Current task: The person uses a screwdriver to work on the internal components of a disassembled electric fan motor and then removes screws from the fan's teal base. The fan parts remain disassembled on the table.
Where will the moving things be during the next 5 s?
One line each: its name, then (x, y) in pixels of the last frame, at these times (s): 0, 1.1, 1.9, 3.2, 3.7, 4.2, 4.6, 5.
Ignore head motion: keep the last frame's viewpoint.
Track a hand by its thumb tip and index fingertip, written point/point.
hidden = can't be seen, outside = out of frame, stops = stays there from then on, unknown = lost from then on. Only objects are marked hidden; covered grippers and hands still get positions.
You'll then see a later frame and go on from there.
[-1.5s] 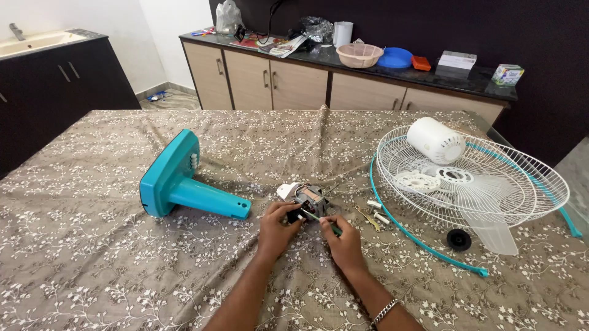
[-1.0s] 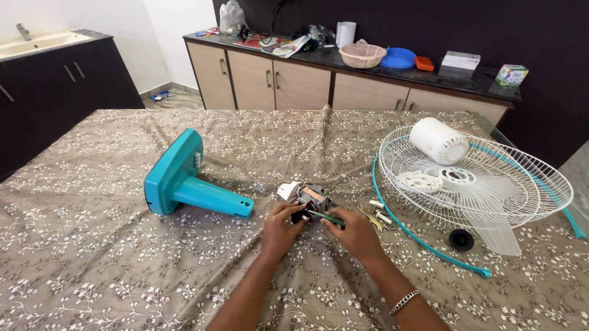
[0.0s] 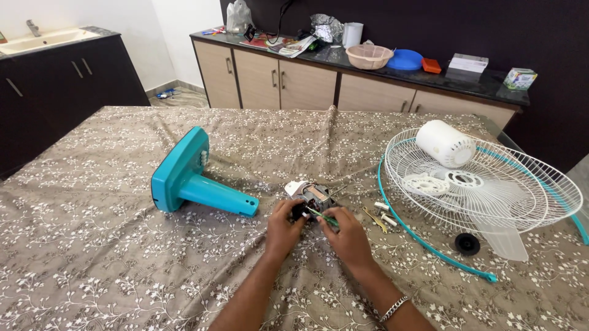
green-handled screwdriver: (323, 217) (319, 216) (320, 218) (320, 221) (315, 216) (329, 195) (316, 192) (308, 195)
left hand: (309, 217)/(304, 202) (306, 216)/(299, 204) (306, 220)/(298, 204) (312, 224)/(300, 208) (313, 226)/(299, 203) (311, 231)/(303, 206) stops
right hand: (319, 219)/(324, 213) (321, 222)/(329, 228) (320, 221)/(322, 221) (326, 228)/(322, 220) (319, 221)/(320, 221) (332, 186)/(326, 193) (315, 186)/(311, 189) (316, 184)/(301, 198)

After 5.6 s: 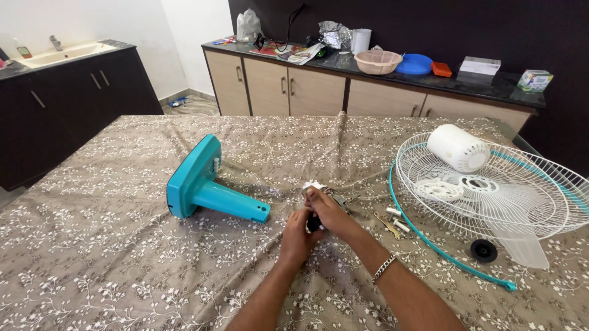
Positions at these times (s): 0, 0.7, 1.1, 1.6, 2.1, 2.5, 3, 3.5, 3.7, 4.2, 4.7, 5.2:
green-handled screwdriver: (316, 198) (350, 203) (335, 222) (335, 226) (334, 221) (330, 216) (326, 216) (361, 209) (377, 216) (351, 214) (329, 236) (328, 238)
left hand: (324, 233)/(314, 211) (323, 234)/(316, 210) (319, 226)/(309, 208) (317, 226)/(309, 206) (317, 226)/(310, 209) (320, 231)/(313, 209) (319, 231)/(312, 211) (320, 232)/(311, 207) (316, 236)/(316, 208) (314, 228)/(314, 203) (311, 230)/(318, 202) (312, 232)/(318, 203)
right hand: (312, 192)/(304, 198) (357, 187)/(349, 200) (335, 228)/(338, 226) (335, 228)/(332, 229) (333, 224)/(330, 218) (318, 218)/(324, 228) (321, 220)/(329, 217) (353, 213)/(357, 217) (370, 225)/(376, 221) (352, 217)/(352, 206) (327, 236)/(322, 236) (327, 235)/(321, 240)

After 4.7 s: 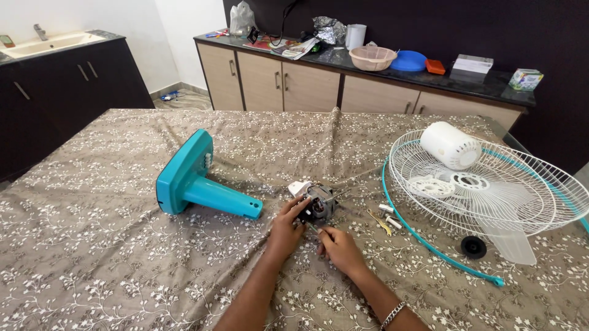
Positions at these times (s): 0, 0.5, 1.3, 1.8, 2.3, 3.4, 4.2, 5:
green-handled screwdriver: (321, 233) (320, 234) (320, 233) (320, 231) (316, 227) (314, 225) stops

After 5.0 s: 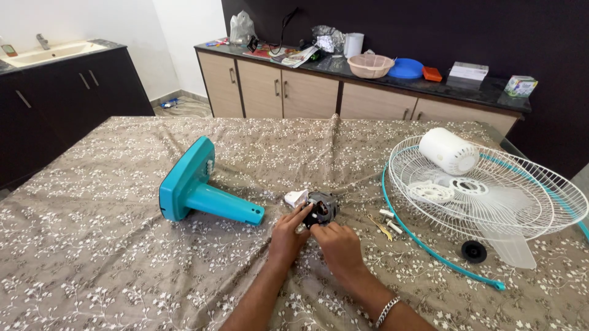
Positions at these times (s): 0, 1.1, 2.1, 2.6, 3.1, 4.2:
green-handled screwdriver: (311, 230) (327, 235) (327, 235) (326, 241) stops
right hand: (318, 232)/(315, 227) (323, 238)/(317, 233) (327, 238)/(327, 238) (322, 244)/(322, 238) (324, 243)/(323, 239) (323, 243)/(322, 243)

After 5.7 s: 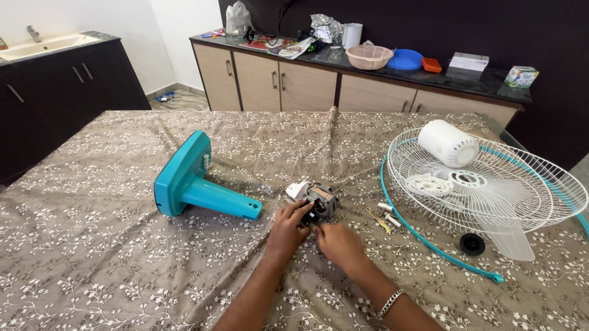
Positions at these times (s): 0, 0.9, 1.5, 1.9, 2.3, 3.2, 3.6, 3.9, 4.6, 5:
green-handled screwdriver: (318, 229) (318, 232) (313, 230) (314, 231) (325, 228) (280, 237) (289, 224) (295, 215) stops
left hand: (311, 230)/(311, 204) (306, 229)/(310, 203) (307, 231)/(310, 205) (307, 230)/(306, 201) (294, 223)/(286, 196) (278, 216)/(284, 225) (290, 230)/(288, 230) (296, 218)/(296, 211) (307, 219)/(296, 215) (313, 219)/(297, 218)
right hand: (317, 230)/(322, 237) (317, 233)/(322, 234) (316, 235)/(316, 231) (313, 234)/(313, 226) (325, 228)/(325, 225) (300, 228)/(307, 208) (306, 221)/(297, 205) (312, 214)/(309, 194) stops

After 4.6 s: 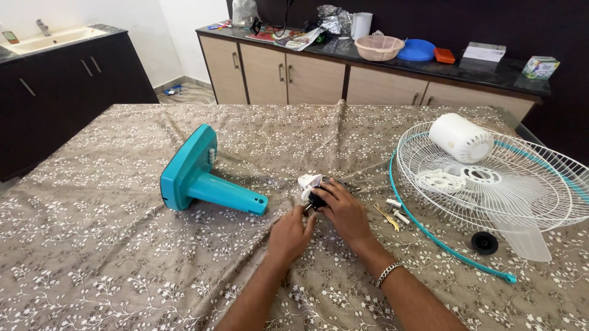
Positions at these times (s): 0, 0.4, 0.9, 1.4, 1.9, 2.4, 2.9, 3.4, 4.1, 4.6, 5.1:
green-handled screwdriver: (306, 211) (306, 210) (305, 212) (303, 210) (303, 211) (328, 217) (330, 227) stops
left hand: (315, 215)/(304, 210) (320, 215)/(304, 214) (316, 214)/(301, 218) (313, 223)/(303, 209) (295, 195)/(298, 196) (304, 233)/(307, 195) (308, 223)/(309, 195) (312, 224)/(312, 197) stops
right hand: (319, 209)/(315, 190) (319, 213)/(316, 191) (318, 210)/(315, 190) (318, 209)/(310, 191) (316, 216)/(308, 196) (330, 219)/(324, 212) (327, 230)/(326, 219) (325, 231)/(324, 226) (326, 231)/(323, 224) (326, 228)/(328, 233) (323, 231)/(329, 227)

